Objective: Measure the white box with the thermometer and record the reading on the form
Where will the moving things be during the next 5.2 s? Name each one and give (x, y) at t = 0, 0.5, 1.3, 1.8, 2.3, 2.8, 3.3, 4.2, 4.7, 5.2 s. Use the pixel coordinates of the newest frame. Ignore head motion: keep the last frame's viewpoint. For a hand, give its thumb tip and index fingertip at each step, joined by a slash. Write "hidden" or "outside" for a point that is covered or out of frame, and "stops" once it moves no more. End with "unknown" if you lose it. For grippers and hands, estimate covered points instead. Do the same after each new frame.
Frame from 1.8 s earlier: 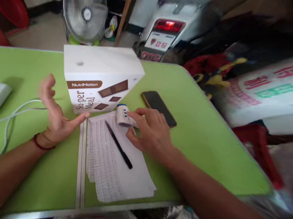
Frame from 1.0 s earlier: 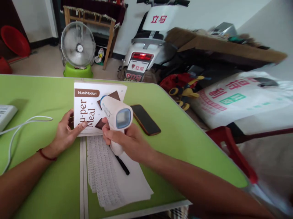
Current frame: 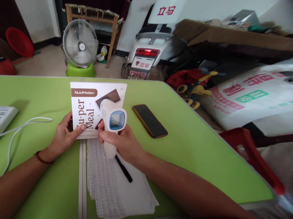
white NutriMotion box: (96, 109) (96, 109) (96, 109) (96, 109) (92, 100) (97, 98) (98, 101) stops
white and blue infrared thermometer: (112, 123) (112, 123) (112, 124) (112, 124) (112, 122) (127, 136) (131, 131) stops
black pen: (122, 167) (122, 167) (122, 167) (122, 167) (122, 167) (122, 167) (122, 167) (141, 154) (140, 155) (138, 155)
left hand: (88, 125)/(83, 114) (88, 125)/(83, 115) (88, 125)/(83, 115) (88, 125)/(83, 115) (87, 123)/(78, 111) (91, 128)/(79, 110) (85, 124)/(69, 103) (103, 163)/(96, 145) (102, 163)/(99, 146) (103, 163)/(99, 148)
right hand: (98, 134)/(99, 130) (97, 133)/(100, 131) (97, 133)/(101, 134) (97, 133)/(100, 134) (110, 137)/(110, 129) (131, 143)/(125, 130) (125, 146)/(121, 139) (127, 143)/(113, 147) (116, 150)/(110, 149) (114, 150)/(109, 150)

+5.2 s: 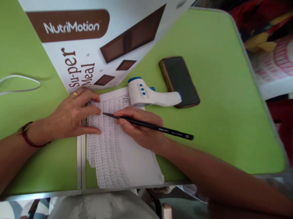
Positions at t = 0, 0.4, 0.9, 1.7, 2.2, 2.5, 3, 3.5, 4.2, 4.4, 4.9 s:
right hand: (117, 119)/(111, 118) (118, 119)/(111, 119) (119, 117)/(112, 117) (121, 118)/(115, 119) (123, 116)/(116, 117) (121, 116)/(116, 117) (122, 117)/(117, 118) (118, 120)/(112, 119) stops

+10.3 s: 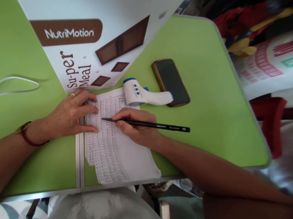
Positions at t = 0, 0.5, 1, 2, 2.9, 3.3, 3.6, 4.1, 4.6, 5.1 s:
black pen: (146, 124) (147, 124) (149, 123) (145, 126) (147, 125) (148, 124) (148, 125) (148, 123) (153, 123) (146, 126)

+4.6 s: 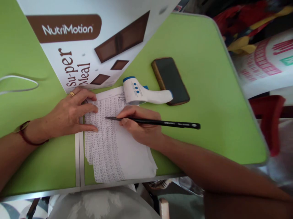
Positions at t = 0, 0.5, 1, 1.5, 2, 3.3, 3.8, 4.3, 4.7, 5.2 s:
white NutriMotion box: (93, 37) (93, 37) (93, 37) (93, 37) (93, 37) (93, 37) (93, 37) (91, 51) (89, 63) (91, 66)
white and blue infrared thermometer: (142, 92) (142, 92) (142, 92) (142, 92) (142, 92) (142, 92) (142, 92) (129, 92) hidden (116, 84)
black pen: (152, 122) (145, 125) (145, 126) (146, 125) (148, 125) (155, 127) (121, 134) (133, 157) stops
left hand: (99, 130)/(95, 113) (99, 130)/(95, 113) (99, 130)/(95, 113) (99, 131)/(95, 113) (99, 130)/(95, 112) (99, 130)/(95, 112) (75, 94)/(36, 61) unknown
right hand: (122, 119)/(118, 122) (116, 124)/(110, 125) (117, 123)/(111, 126) (117, 123)/(111, 126) (117, 122)/(112, 123) (123, 120)/(118, 123) (119, 120)/(105, 119) (137, 100)/(130, 83) (127, 128)/(124, 109) (86, 106)/(93, 97)

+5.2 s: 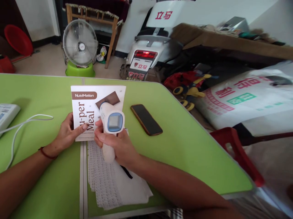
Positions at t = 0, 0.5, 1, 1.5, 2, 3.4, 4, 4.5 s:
white NutriMotion box: (97, 112) (97, 112) (97, 112) (97, 112) (97, 112) (95, 96) stops
white and blue infrared thermometer: (111, 127) (111, 127) (111, 126) (111, 126) (111, 127) (129, 129) stops
black pen: (126, 171) (126, 171) (126, 171) (126, 171) (126, 171) (126, 171) (129, 152) (139, 150)
left hand: (89, 125)/(83, 117) (90, 125)/(84, 118) (89, 125)/(83, 117) (89, 125)/(83, 117) (89, 125)/(83, 117) (86, 120)/(71, 99) (97, 146)/(99, 140) (99, 153)/(100, 144)
right hand: (96, 136)/(99, 131) (96, 137)/(99, 135) (95, 136)/(98, 135) (96, 135)/(99, 137) (96, 135)/(99, 137) (117, 148)/(114, 139) (120, 148)/(115, 136) (117, 146)/(117, 143)

